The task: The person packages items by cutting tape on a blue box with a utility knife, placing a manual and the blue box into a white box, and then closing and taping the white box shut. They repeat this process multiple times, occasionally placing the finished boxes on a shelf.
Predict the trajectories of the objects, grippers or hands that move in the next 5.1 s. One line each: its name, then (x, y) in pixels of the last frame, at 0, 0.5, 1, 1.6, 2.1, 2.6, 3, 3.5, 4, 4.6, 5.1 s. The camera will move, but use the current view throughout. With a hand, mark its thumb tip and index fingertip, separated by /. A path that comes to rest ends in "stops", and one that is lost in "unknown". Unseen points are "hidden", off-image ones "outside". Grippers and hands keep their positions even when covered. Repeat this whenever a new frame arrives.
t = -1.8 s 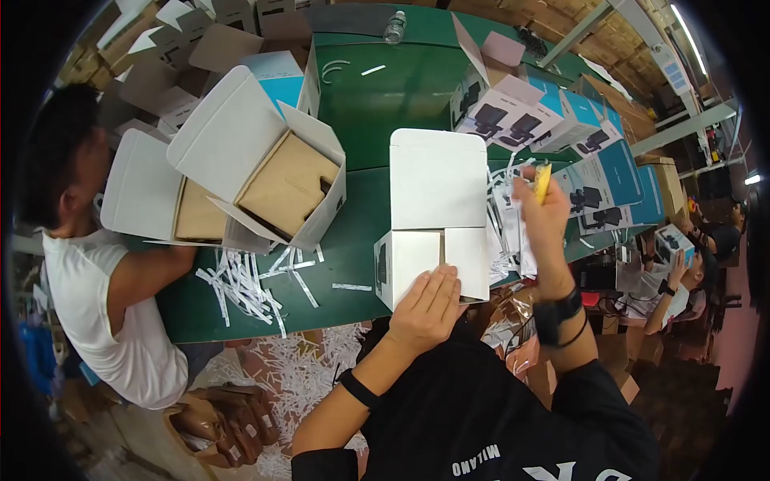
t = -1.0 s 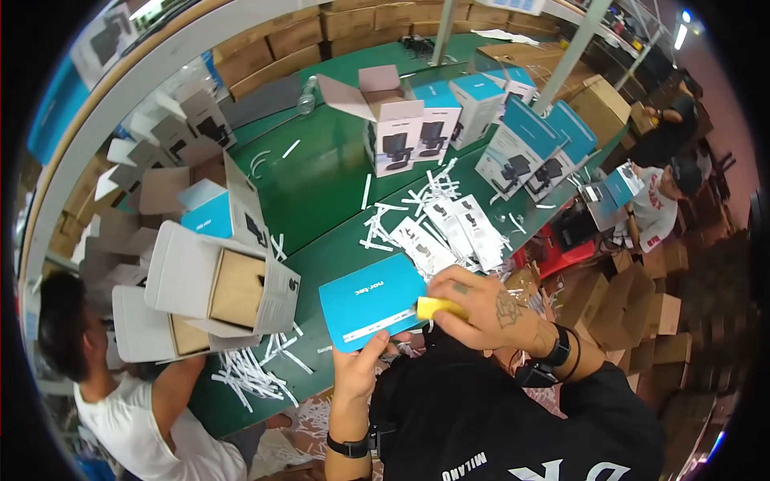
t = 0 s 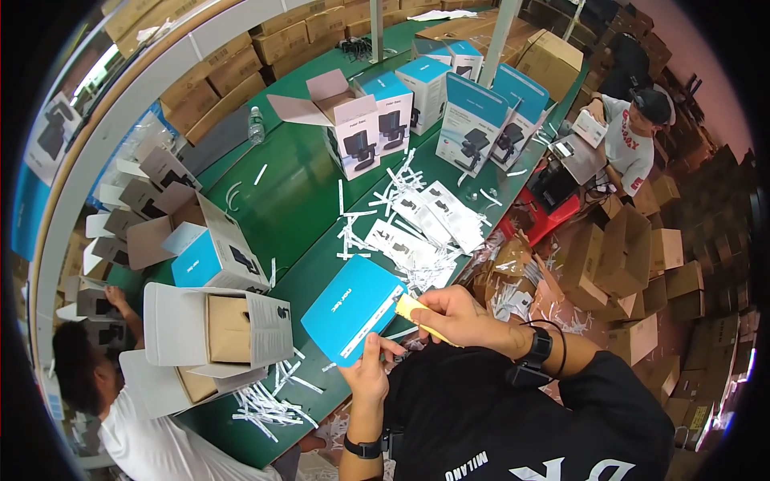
yellow utility knife: (420, 316) (422, 316) (408, 293) (409, 287) (414, 296) (413, 304) (420, 319) (407, 321) (442, 91) (375, 163) (478, 217)
white product box with blue lid: (354, 311) (356, 307) (356, 305) (353, 309) (356, 312) (352, 306) (357, 308) (358, 296) (329, 165) (329, 155) (330, 147)
white product box with blue lid: (351, 133) (351, 133) (351, 133) (351, 133) (351, 133) (351, 133) (351, 133) (351, 133) (401, 89) (380, 121) (341, 328)
left hand: (371, 332)/(375, 324) (375, 328)/(374, 319) (379, 327)/(387, 321) (398, 352)/(388, 333) (423, 350)/(402, 321) (370, 349)/(353, 320) (382, 358)/(356, 324) (376, 331)/(351, 279) (334, 202)/(299, 166) (436, 230)/(378, 204) (382, 370)/(364, 366)
right hand: (413, 315)/(413, 323) (409, 309)/(404, 315) (397, 307)/(399, 293) (405, 319)/(378, 266) (403, 320)/(388, 287) (403, 319)/(398, 297) (411, 318)/(405, 306) (401, 322)/(396, 312) (424, 97)/(434, 80) (355, 160)/(361, 157) (464, 228)/(479, 211)

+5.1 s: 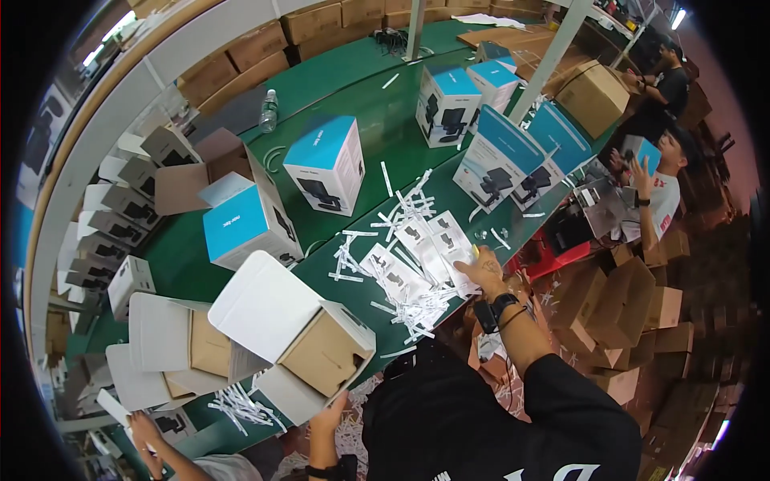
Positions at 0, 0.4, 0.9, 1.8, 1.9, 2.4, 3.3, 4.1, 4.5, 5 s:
yellow utility knife: (476, 253) (458, 243) (328, 384) (357, 339) (356, 337) (355, 334) (345, 345) (291, 364) (284, 368) (276, 387)
white product box with blue lid: (315, 345) (310, 341) (301, 341) (224, 377) (248, 365) (277, 345) (268, 354) (230, 376) (226, 371) (243, 366)
white manual in plastic sleeve: (455, 248) (436, 247) (284, 363) hidden hidden hidden hidden hidden hidden hidden
left hand: (347, 390)/(331, 381) (275, 403)/(255, 395) (282, 399)/(277, 385) (303, 387)/(275, 362) (346, 386)/(319, 352) (345, 382)/(325, 352) (346, 383)/(326, 353) (341, 385)/(336, 369) (341, 385)/(337, 370) (346, 385)/(342, 378)
right hand: (460, 262)/(480, 246) (446, 263)/(455, 257) (324, 385)/(329, 376) (348, 350)/(357, 325) (348, 355)/(356, 327) (358, 338)/(362, 336) (350, 354)/(344, 346) (294, 365)/(296, 355) (291, 367)/(293, 359) (286, 390)/(278, 379)

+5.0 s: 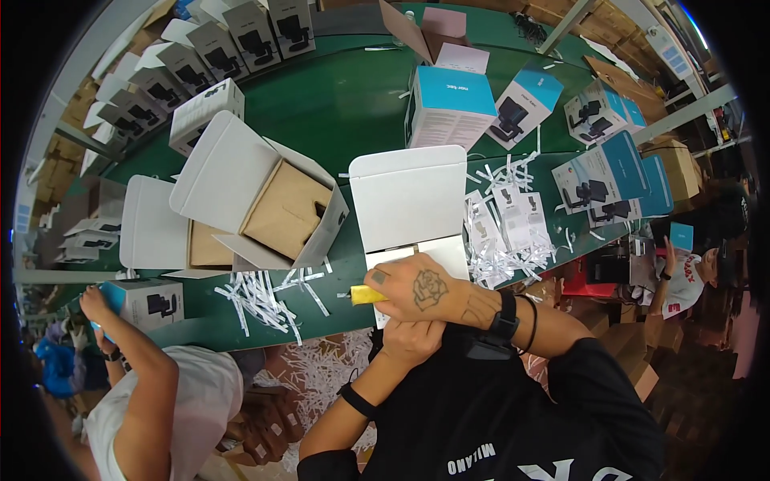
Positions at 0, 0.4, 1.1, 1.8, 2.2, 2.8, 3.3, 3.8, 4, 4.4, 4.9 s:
yellow utility knife: (366, 295) (482, 186) (494, 318) (494, 310) (479, 281) (567, 238) (489, 274) (485, 287) (484, 290) (476, 301) (472, 313)
white product box with blue lid: (413, 247) (417, 244) (454, 277) (459, 267) (457, 262) (454, 265) (449, 265) (451, 250) (452, 253) (442, 254) (441, 252)
white printed label strip: hidden hidden (484, 294) (484, 294) (483, 283) (566, 222) hidden hidden hidden hidden hidden
left hand: (439, 317)/(440, 307) (448, 303)/(447, 287) (429, 321)/(433, 301) (450, 305)/(462, 288) (446, 300)/(460, 286) (453, 304)/(463, 287) (456, 335)/(461, 319) (410, 322)/(383, 295) (405, 305)/(369, 264) (404, 312)/(373, 269) (426, 307)/(434, 257)
right hand: (377, 301)/(374, 285) (476, 190)/(489, 163) (502, 329)/(511, 325) (484, 299)/(475, 320) (476, 293)/(480, 302) (539, 242)/(553, 217) (471, 309)/(465, 270) (460, 297)/(464, 274) (461, 297)/(464, 276) (463, 301)/(462, 277) (459, 296)/(455, 285)

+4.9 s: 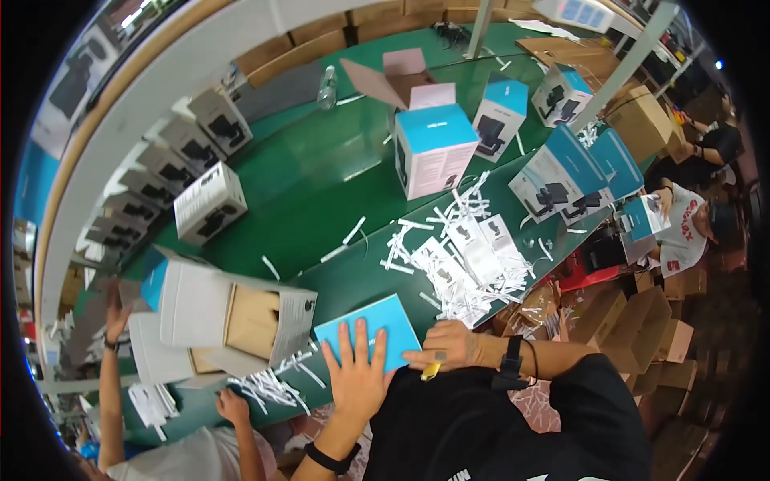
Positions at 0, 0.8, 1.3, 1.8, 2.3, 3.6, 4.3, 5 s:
yellow utility knife: (431, 369) (435, 329) (391, 210) (354, 118) (336, 362) (404, 399) (403, 401) (384, 408)
white product box with blue lid: (368, 337) (384, 310) (245, 191) (253, 186) (283, 207) stops
white product box with blue lid: (411, 87) (411, 87) (428, 116) (331, 146) (348, 280) (349, 345) stops
left hand: (392, 369)/(383, 328) (381, 356)/(362, 298) (295, 201)/(243, 195) (316, 219)/(270, 199) (348, 325)/(342, 307) (375, 417)/(366, 409) (369, 420)/(368, 410) (354, 429)/(356, 416)
right hand: (419, 354)/(406, 349) (427, 334)/(414, 316) (407, 105)/(409, 101) (348, 131)/(352, 121) (347, 349)/(347, 337) (413, 407)/(386, 397) (418, 402)/(383, 398) (406, 409)/(368, 401)

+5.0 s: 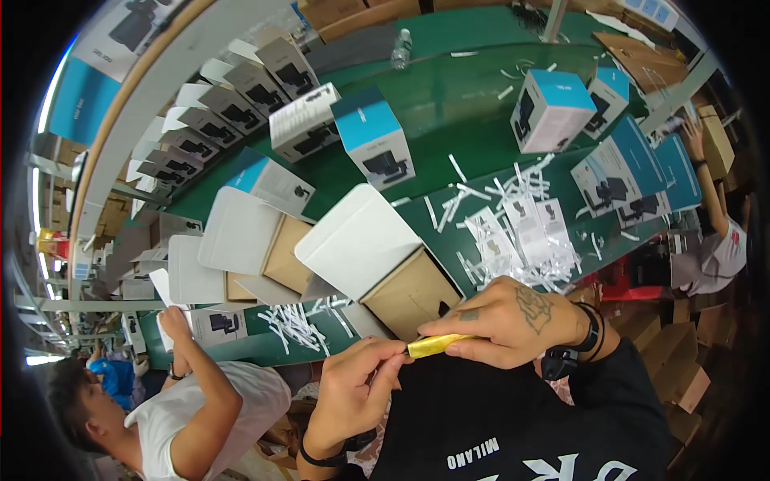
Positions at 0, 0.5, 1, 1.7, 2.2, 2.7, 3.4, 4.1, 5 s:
yellow utility knife: (436, 345) (427, 353) (415, 362) (394, 355) (395, 372) (402, 375) (441, 397) (553, 268) (571, 245)
left hand: (398, 366)/(403, 352) (395, 364)/(398, 356) (380, 374)/(386, 365) (289, 381)/(292, 381) (336, 395)/(333, 392) (372, 391)/(370, 392) (352, 410)/(374, 415) (353, 384)/(365, 386) (367, 363)/(366, 376)
right hand: (455, 351)/(422, 334) (448, 361)/(411, 341) (437, 367)/(404, 348) (414, 367)/(383, 350) (407, 378)/(382, 367) (409, 385)/(382, 372) (475, 388)/(464, 378) (531, 282)/(532, 279) (561, 243)/(570, 247)

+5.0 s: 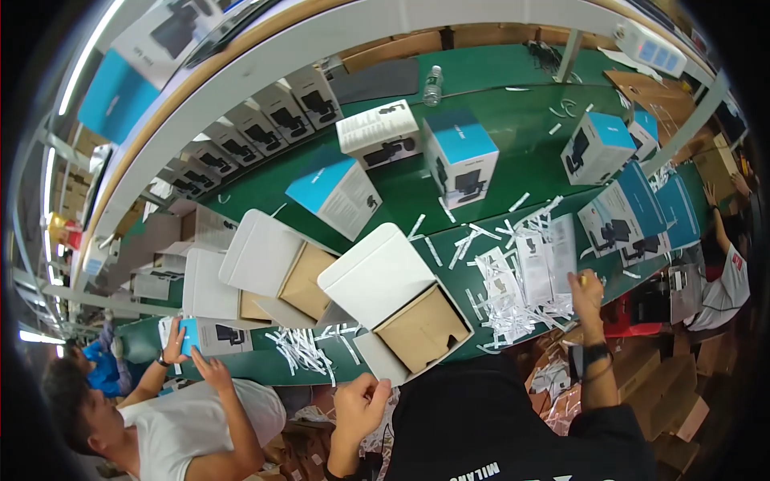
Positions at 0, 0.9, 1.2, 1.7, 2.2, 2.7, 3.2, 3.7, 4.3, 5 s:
yellow utility knife: (581, 280) (409, 350) (382, 340) (463, 318) (383, 391) (396, 375) (395, 373) (454, 326) (462, 330) (471, 324)
white product box with blue lid: (410, 319) (402, 315) (391, 311) (389, 317) (392, 326) (401, 322) (396, 322) (397, 311) (402, 314) (405, 319)
white manual in plastic sleeve: (562, 250) (403, 373) (356, 355) (352, 340) hidden hidden hidden hidden hidden hidden
left hand: (381, 382)/(379, 395) (381, 385)/(376, 394) (364, 376)/(356, 385) (360, 350)/(342, 330) (337, 367)/(343, 359) (359, 378)/(360, 365) (349, 371)/(352, 359) (430, 364)/(409, 325) (435, 367)/(418, 338) (440, 368)/(422, 340)
right hand: (571, 278)/(580, 282) (406, 362)/(409, 351) (370, 354)/(373, 334) (436, 334)/(449, 300) (370, 396)/(355, 343) (371, 377)/(360, 340) (390, 376)/(380, 349) (428, 347)/(454, 298) (445, 338)/(464, 303) (468, 332)/(460, 304)

